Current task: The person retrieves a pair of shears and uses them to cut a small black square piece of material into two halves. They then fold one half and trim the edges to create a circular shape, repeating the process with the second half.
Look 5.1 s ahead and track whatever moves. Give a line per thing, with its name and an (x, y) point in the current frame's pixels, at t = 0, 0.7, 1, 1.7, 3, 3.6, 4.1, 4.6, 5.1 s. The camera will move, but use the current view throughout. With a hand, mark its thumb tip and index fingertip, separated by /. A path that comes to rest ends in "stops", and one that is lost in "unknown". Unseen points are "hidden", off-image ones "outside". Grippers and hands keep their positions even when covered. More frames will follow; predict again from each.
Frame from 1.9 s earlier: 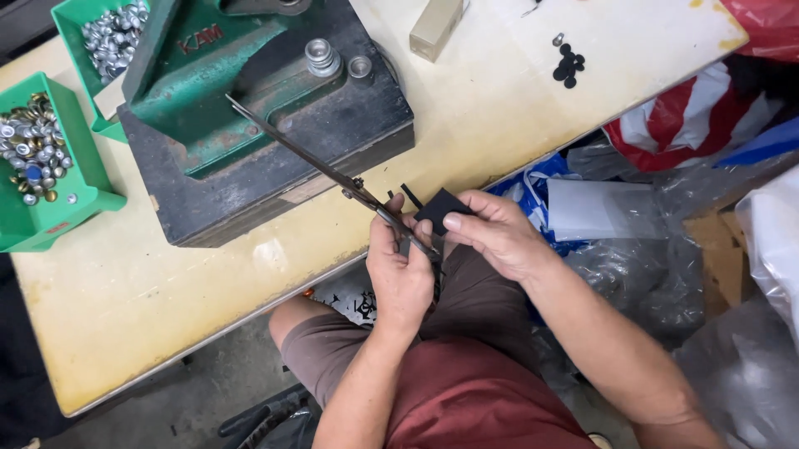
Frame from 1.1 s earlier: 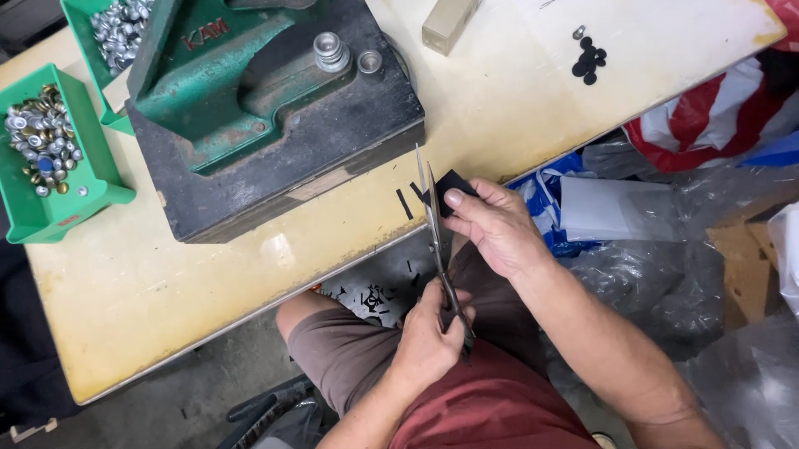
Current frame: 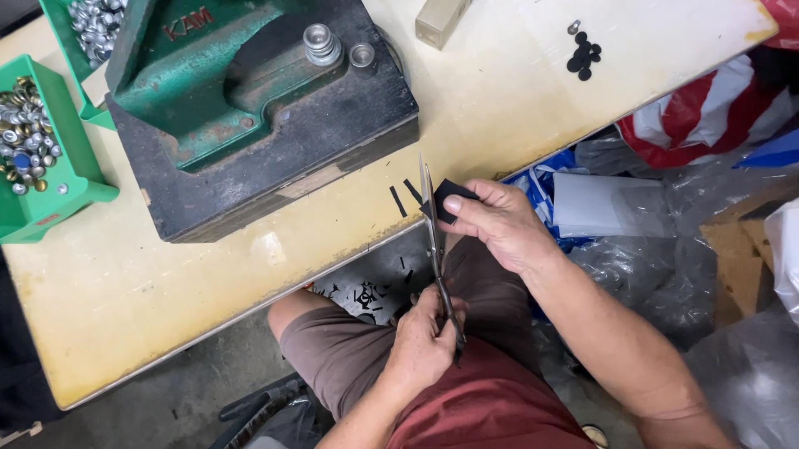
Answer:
large metal shears: (436, 253) (437, 262) (433, 265) (364, 183) (432, 242) (431, 242) (431, 250) (432, 255) (427, 263)
black fabric piece: (449, 201) (461, 205) (462, 202) (444, 217) (444, 184) (443, 186) (444, 192) (451, 196) (453, 196)
left hand: (458, 314)/(456, 284) (452, 326)/(454, 317) (444, 330)/(449, 316) (428, 228)/(406, 201) (463, 306)/(462, 293) (461, 305)/(463, 292) (458, 311)/(457, 286) (452, 318)/(454, 295) (442, 328)/(449, 309)
right hand: (451, 203)/(442, 194) (455, 204)/(457, 208) (457, 203)/(454, 205) (453, 232)/(442, 231) (442, 194)/(442, 186) (443, 197)/(454, 192) (445, 198)/(445, 191) stops

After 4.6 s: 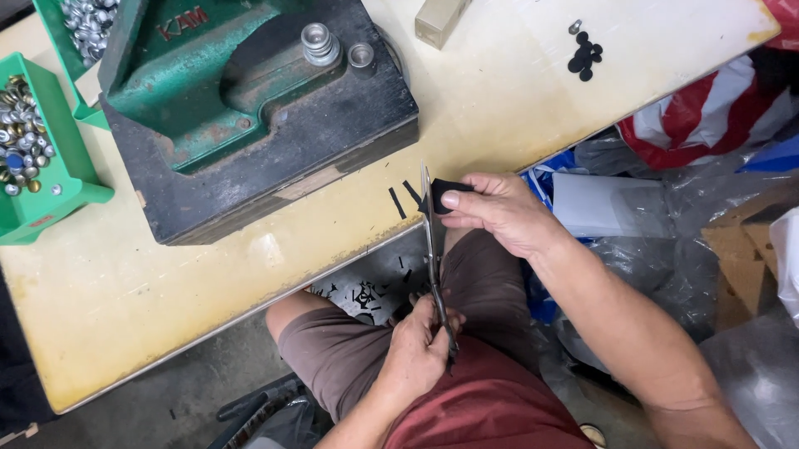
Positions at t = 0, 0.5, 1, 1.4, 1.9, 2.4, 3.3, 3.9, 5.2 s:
large metal shears: (432, 257) (427, 264) (396, 203) (359, 180) (424, 258) (431, 244) (433, 251) (433, 258) (391, 212)
black fabric piece: (451, 197) (453, 197) (447, 236) (434, 214) (445, 186) (437, 194) (440, 196) (443, 200) (443, 244)
left hand: (452, 321)/(454, 297) (441, 330)/(449, 311) (444, 253)/(420, 219) (424, 226)/(405, 204) (460, 316)/(452, 286) (463, 308)/(460, 284) (462, 312)/(460, 284) (458, 318)/(458, 292) (442, 260)/(420, 229)
right hand: (448, 200)/(445, 195) (451, 198)/(447, 197) (453, 241)/(438, 239) (438, 236)/(431, 228) (451, 197)/(455, 196) (440, 203)/(451, 207) (445, 205)/(452, 204) (446, 206)/(447, 209) (458, 241)/(460, 247)

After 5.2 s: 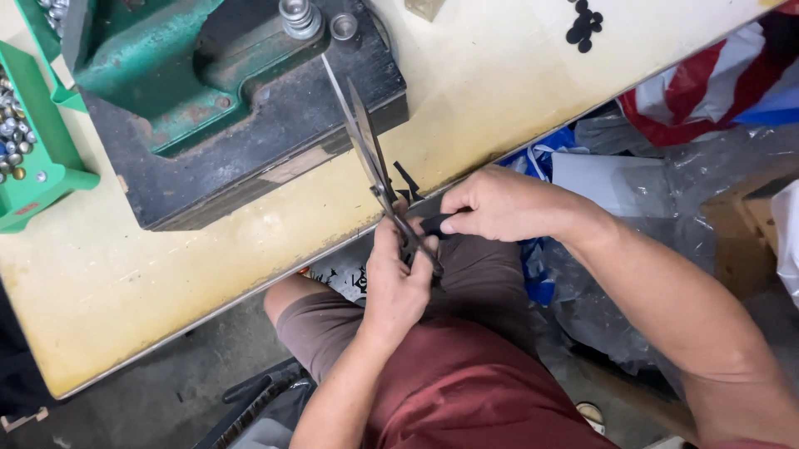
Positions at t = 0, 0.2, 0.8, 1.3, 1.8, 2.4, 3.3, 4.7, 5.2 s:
large metal shears: (382, 192) (383, 177) (389, 211) (424, 231) (426, 234) (427, 242) (384, 205) (431, 244) (430, 246)
black fabric piece: (436, 224) (435, 213) (445, 182) (436, 179) (440, 185) (442, 191) (438, 220) (444, 186) (446, 188)
left hand: (434, 242)/(412, 209) (430, 228)/(412, 200) (440, 259)/(427, 237) (449, 300)/(455, 269) (449, 298)/(452, 267) (444, 306)/(449, 283) (430, 253)/(417, 229) (453, 301)/(447, 272) (443, 304)/(450, 278)
right hand: (451, 222)/(454, 228) (453, 222)/(449, 229) (446, 183)/(447, 187) (438, 184)/(442, 184) (439, 189)/(445, 193) (442, 192)/(446, 196) (444, 220)/(450, 223) (447, 185)/(441, 182) (446, 188)/(442, 187)

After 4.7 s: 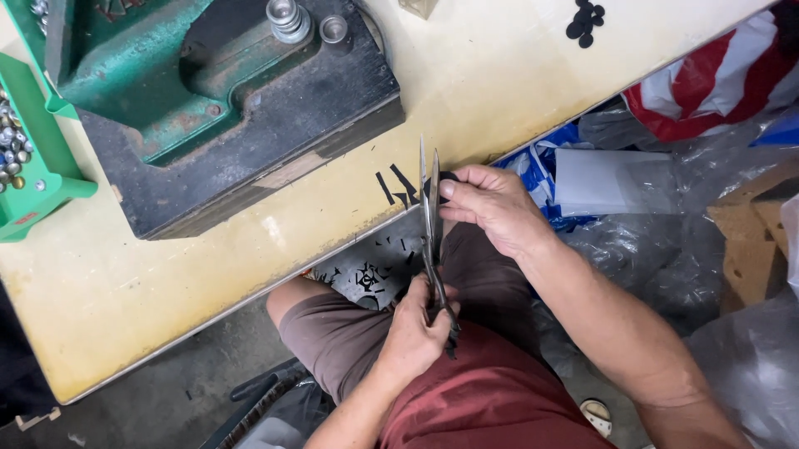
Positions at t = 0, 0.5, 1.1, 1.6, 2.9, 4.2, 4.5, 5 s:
large metal shears: (429, 247) (429, 249) (428, 255) (425, 263) (403, 248) (415, 220) (427, 259) (425, 261)
black fabric piece: (442, 188) (443, 190) (445, 195) (447, 202) (487, 157) (467, 190) (462, 195) (463, 198)
left hand: (453, 305)/(447, 275) (443, 308)/(449, 281) (434, 317)/(446, 295) (423, 329)/(439, 316) (407, 316)/(416, 294) (442, 282)/(442, 262) (434, 325)/(437, 305) (427, 324)/(437, 307)
right hand: (445, 187)/(439, 184) (443, 190)/(440, 189) (445, 195)/(440, 194) (446, 202)/(444, 207) (484, 158)/(471, 156) (465, 195)/(461, 197) (458, 198)/(449, 196) (455, 203)/(443, 198)

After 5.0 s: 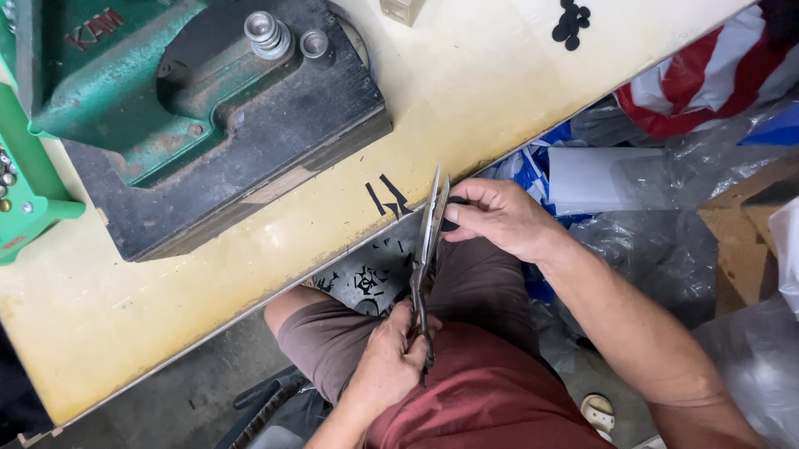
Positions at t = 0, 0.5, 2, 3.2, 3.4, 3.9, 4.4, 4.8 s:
large metal shears: (419, 271) (417, 276) (385, 269) (439, 241) (428, 245) (414, 232) (413, 238) (395, 190)
black fabric piece: (452, 213) (459, 217) (470, 95) (470, 95) (470, 95) (488, 105) (468, 114) (458, 192)
left hand: (424, 335)/(433, 316) (414, 344)/(427, 333) (395, 336)/(403, 308) (451, 315)/(448, 300) (447, 316)/(445, 285) (439, 300)/(441, 277) (433, 303)/(434, 276) (451, 249)/(421, 206)
right hand: (447, 213)/(435, 208) (455, 219)/(444, 219) (502, 139)/(495, 117) (466, 228)/(445, 215) (502, 108)/(490, 97) (506, 100)/(498, 81) (475, 116)/(466, 101) (482, 182)/(474, 173)

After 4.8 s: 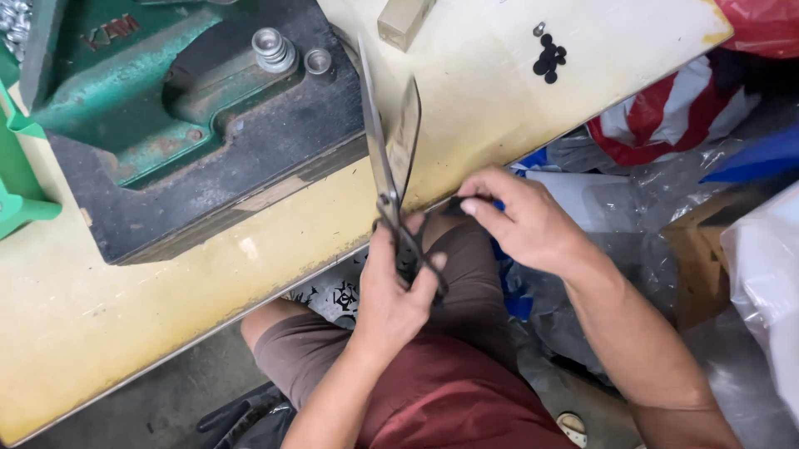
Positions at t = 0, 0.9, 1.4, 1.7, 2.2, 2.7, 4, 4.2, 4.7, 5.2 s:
large metal shears: (390, 203) (371, 176) (385, 175) (393, 181) (413, 278) (357, 205) (408, 272) (409, 268) (416, 266) (416, 273)
black fabric piece: (454, 206) (447, 229) (449, 232) (454, 223) (452, 214) (429, 260) (430, 202) (430, 205) (437, 210) (443, 215)
left hand: (442, 261)/(414, 219) (421, 236)/(406, 208) (428, 233)/(412, 204) (432, 245)/(416, 217) (422, 345)/(428, 316) (426, 279)/(404, 241) (423, 334)/(420, 311) (425, 329)/(422, 313) (426, 328)/(430, 298) (419, 337)/(429, 304)
right hand: (471, 199)/(464, 190) (457, 226)/(447, 216) (464, 223)/(446, 220) (452, 220)/(443, 215) (447, 216)/(441, 213) (436, 266)/(429, 268) (439, 205)/(435, 199) (439, 207)/(434, 201) (440, 213)/(440, 208) (444, 215)/(445, 210)

